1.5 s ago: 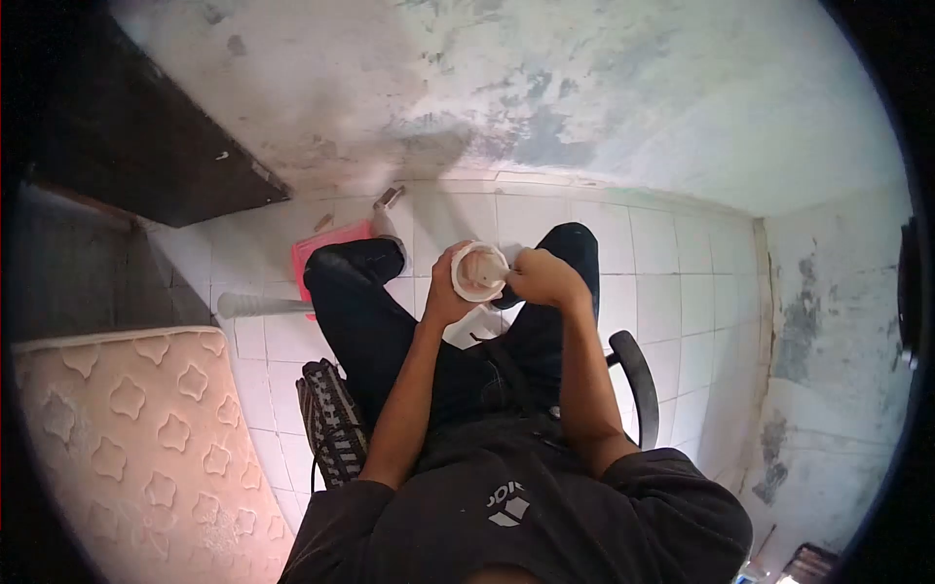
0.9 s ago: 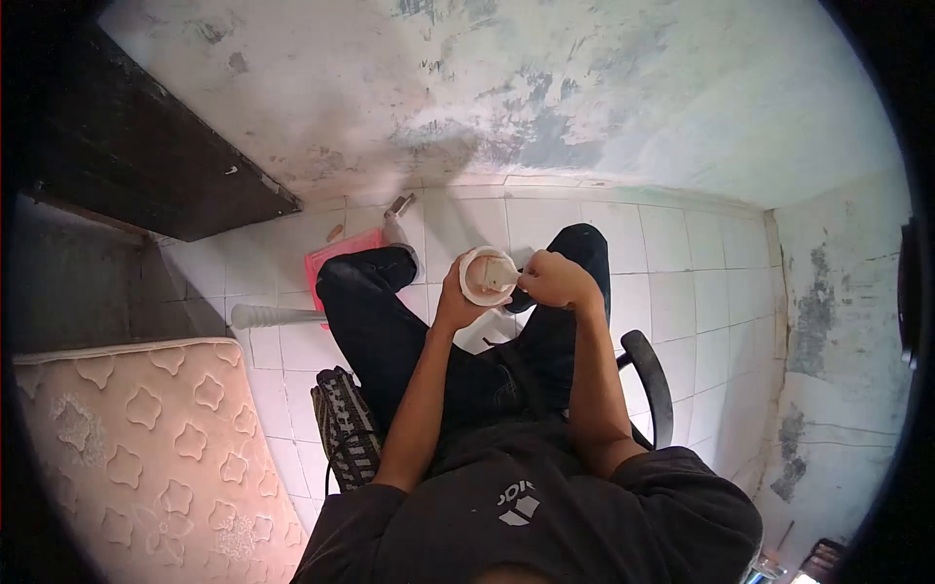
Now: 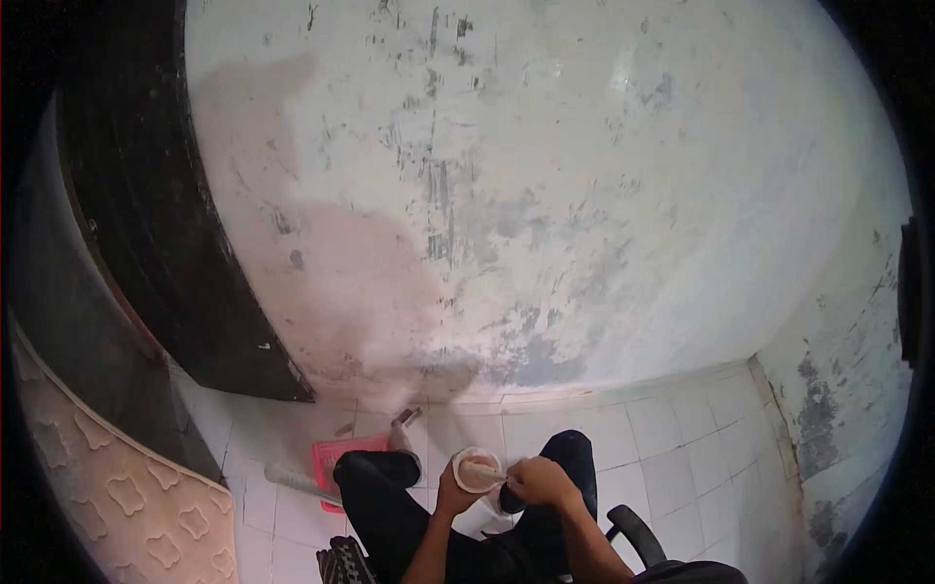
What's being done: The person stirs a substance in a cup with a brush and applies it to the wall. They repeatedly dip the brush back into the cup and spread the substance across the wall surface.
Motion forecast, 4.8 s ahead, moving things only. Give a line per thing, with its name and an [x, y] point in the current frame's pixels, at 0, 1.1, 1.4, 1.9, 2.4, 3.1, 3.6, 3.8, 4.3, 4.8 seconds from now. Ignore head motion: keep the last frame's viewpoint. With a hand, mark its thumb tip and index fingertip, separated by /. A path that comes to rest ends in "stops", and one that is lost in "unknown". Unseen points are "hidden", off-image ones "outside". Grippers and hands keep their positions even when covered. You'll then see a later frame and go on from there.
white plastic cup: [476, 470] [469, 468] [466, 467] [456, 429] [460, 409] [452, 412] [450, 410] [449, 411] [456, 419] [452, 419]
white-handled paintbrush: [491, 474] [487, 471] [502, 472] [496, 413] [509, 139] [463, 135] [455, 187] [460, 105] [472, 82] [484, 59]
left hand: [496, 486]/[474, 456] [492, 484]/[469, 457] [492, 483]/[469, 456] [480, 447]/[455, 418] [478, 427]/[460, 394] [474, 432]/[454, 398] [469, 428]/[451, 398] [469, 430]/[451, 400] [474, 440]/[458, 407] [471, 440]/[456, 408]
right hand: [511, 481]/[516, 481] [506, 480]/[511, 477] [523, 477]/[525, 478] [518, 434]/[510, 444] [524, 176]/[529, 168] [462, 179]/[467, 173] [484, 202]/[485, 202] [483, 100]/[492, 103] outside [512, 87]/[504, 88]

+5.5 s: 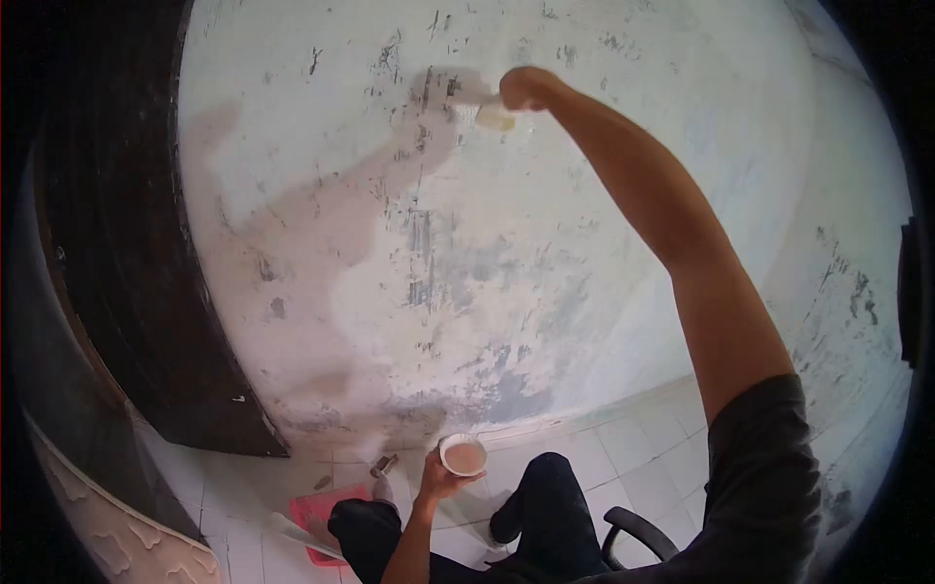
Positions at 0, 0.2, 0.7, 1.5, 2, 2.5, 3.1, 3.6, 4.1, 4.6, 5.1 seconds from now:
white plastic cup: [463, 456] [465, 455] [470, 457] [481, 453] [492, 452] [488, 452] [479, 453] [475, 452] [466, 449] [472, 451] [475, 453]
white-handled paintbrush: [494, 108] [509, 51] [528, 22] [520, 158] [524, 12] [533, 26] [508, 194] [513, 88] [546, 29] [529, 185] [528, 139]
left hand: [484, 474]/[467, 445] [486, 473]/[468, 443] [490, 474]/[472, 444] [499, 472]/[485, 443] [508, 469]/[496, 440] [506, 469]/[491, 439] [498, 471]/[482, 441] [494, 468]/[476, 438] [488, 466]/[469, 435] [491, 469]/[474, 439] [494, 472]/[476, 440]
right hand: [521, 96]/[524, 103] [538, 43]/[532, 46] [544, 41]/[544, 38] [556, 159]/[551, 163] [541, 26]/[539, 21] [546, 51]/[542, 46] [540, 216]/[530, 211] [541, 87]/[542, 90] [562, 63]/[563, 61] [546, 217]/[548, 216] [556, 150]/[552, 145]

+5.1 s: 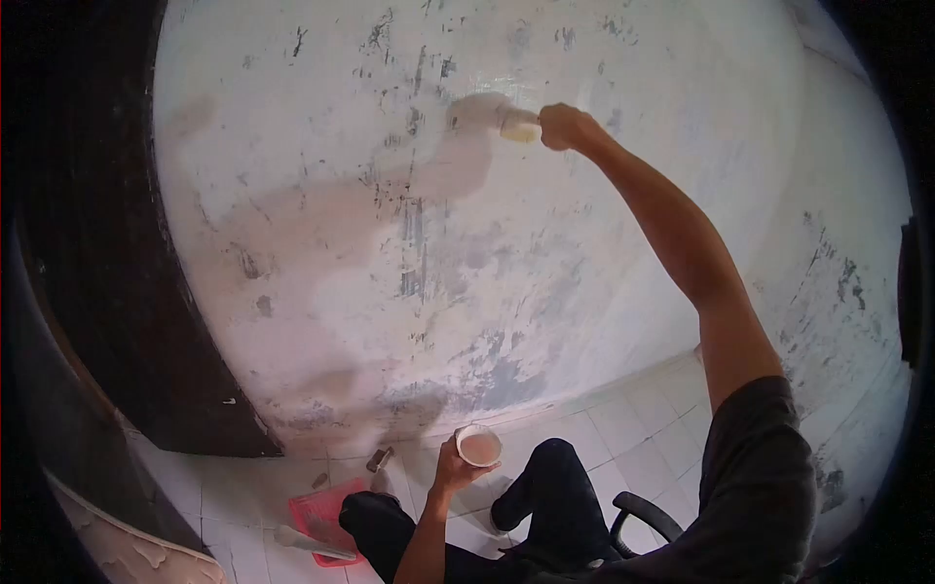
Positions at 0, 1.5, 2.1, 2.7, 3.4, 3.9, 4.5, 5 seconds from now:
white-handled paintbrush: [526, 123] [523, 143] [560, 12] [533, 197] [549, 37] [533, 125] [541, 130] [572, 24]
right hand: [555, 134]/[550, 129] [561, 152]/[558, 152] [569, 32]/[570, 33] [559, 197]/[560, 197] [573, 54]/[569, 51] [554, 152]/[548, 151] [574, 141]/[568, 139] [589, 49]/[587, 47]

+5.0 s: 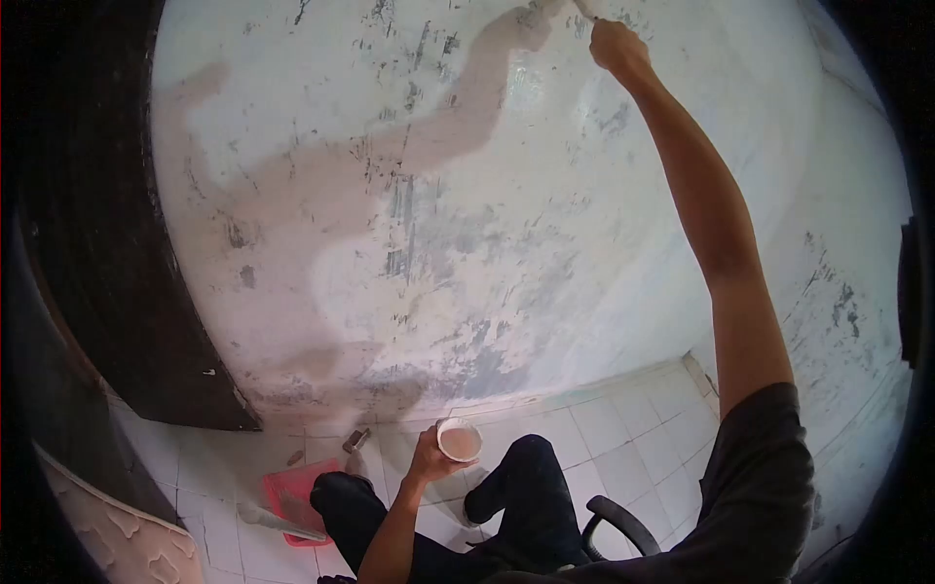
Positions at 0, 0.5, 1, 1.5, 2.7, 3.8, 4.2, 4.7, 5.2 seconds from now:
white plastic cup: [459, 441] [458, 441] [460, 439] [461, 440] [416, 456] [413, 464] [421, 466] [438, 469] [441, 471]
white-handled paintbrush: [586, 10] [554, 113] [560, 57] [597, 7] [440, 420] [450, 469] [455, 470] [459, 472] [446, 463]
left hand: [475, 460]/[461, 427] [475, 462]/[461, 430] [477, 459]/[462, 427] [477, 459]/[463, 429] [439, 469]/[414, 444] [440, 476]/[408, 449] [445, 479]/[416, 451] [459, 482]/[429, 452] [467, 485]/[439, 452]
right hand: [601, 36]/[600, 35] [580, 137]/[581, 138] [590, 67]/[586, 62] [608, 33]/[607, 32] [464, 442]/[460, 452] [474, 478]/[479, 480] [474, 479]/[478, 479] [476, 473]/[480, 464] [460, 466]/[465, 462]

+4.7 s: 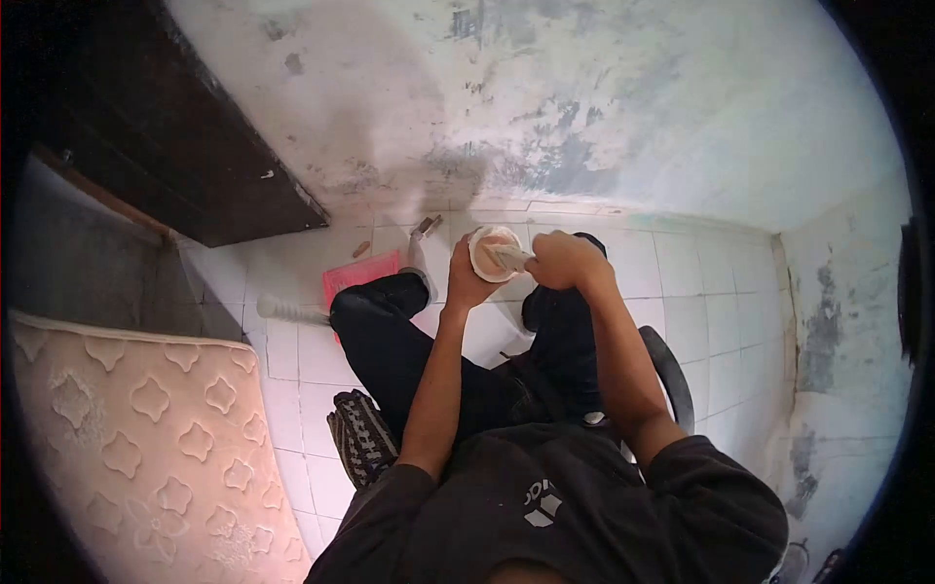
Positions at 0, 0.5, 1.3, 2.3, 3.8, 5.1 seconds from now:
white plastic cup: [494, 254] [497, 256] [498, 256] [490, 250] [494, 245] [426, 183]
white-handled paintbrush: [516, 258] [503, 247] [513, 251] [519, 254] [538, 260] [485, 146]
left hand: [515, 274]/[487, 231] [523, 278]/[498, 232] [521, 281]/[502, 236] [516, 274]/[494, 235] [521, 270]/[494, 228] [454, 199]/[420, 171]
right hand: [534, 263]/[542, 254] [518, 252]/[526, 249] [530, 246]/[549, 255] [542, 258]/[547, 259] [562, 265]/[565, 281] [487, 156]/[484, 165]

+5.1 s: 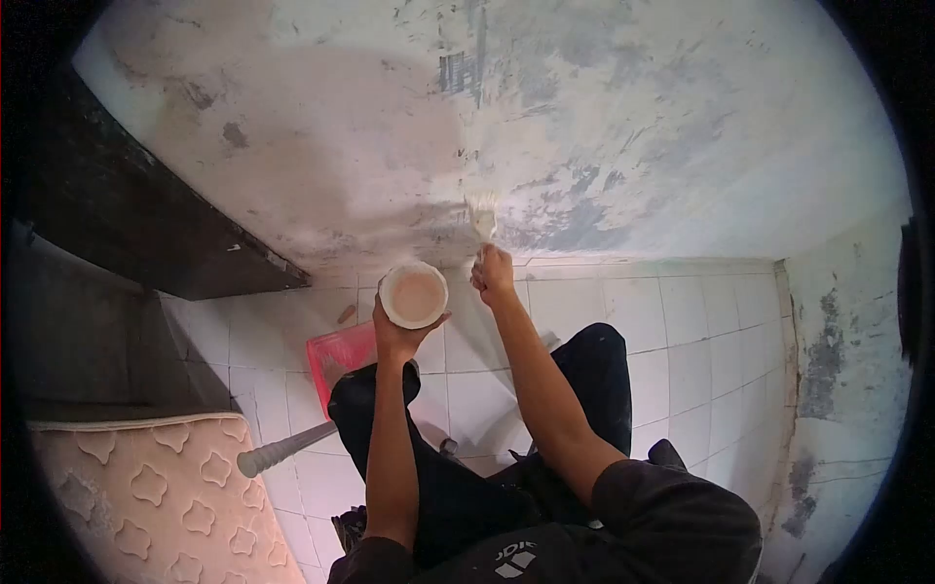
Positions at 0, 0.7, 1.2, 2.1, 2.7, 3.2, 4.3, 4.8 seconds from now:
white plastic cup: [413, 295] [422, 299] [423, 299] [433, 297] [435, 298] [434, 299] [441, 299] hidden
white-handled paintbrush: [484, 228] [522, 112] [525, 166] [531, 166] [552, 112] [516, 223] [575, 155] [545, 216]
left hand: [449, 316]/[405, 277] [456, 321]/[415, 280] [456, 319]/[416, 278] [465, 320]/[426, 277] stops
right hand: [486, 241]/[483, 253] [528, 136]/[517, 157] [526, 194]/[521, 209] [535, 185]/[529, 206] [557, 151]/[546, 174] [516, 234]/[516, 248] [580, 188]/[573, 209] [542, 231]/[543, 245]

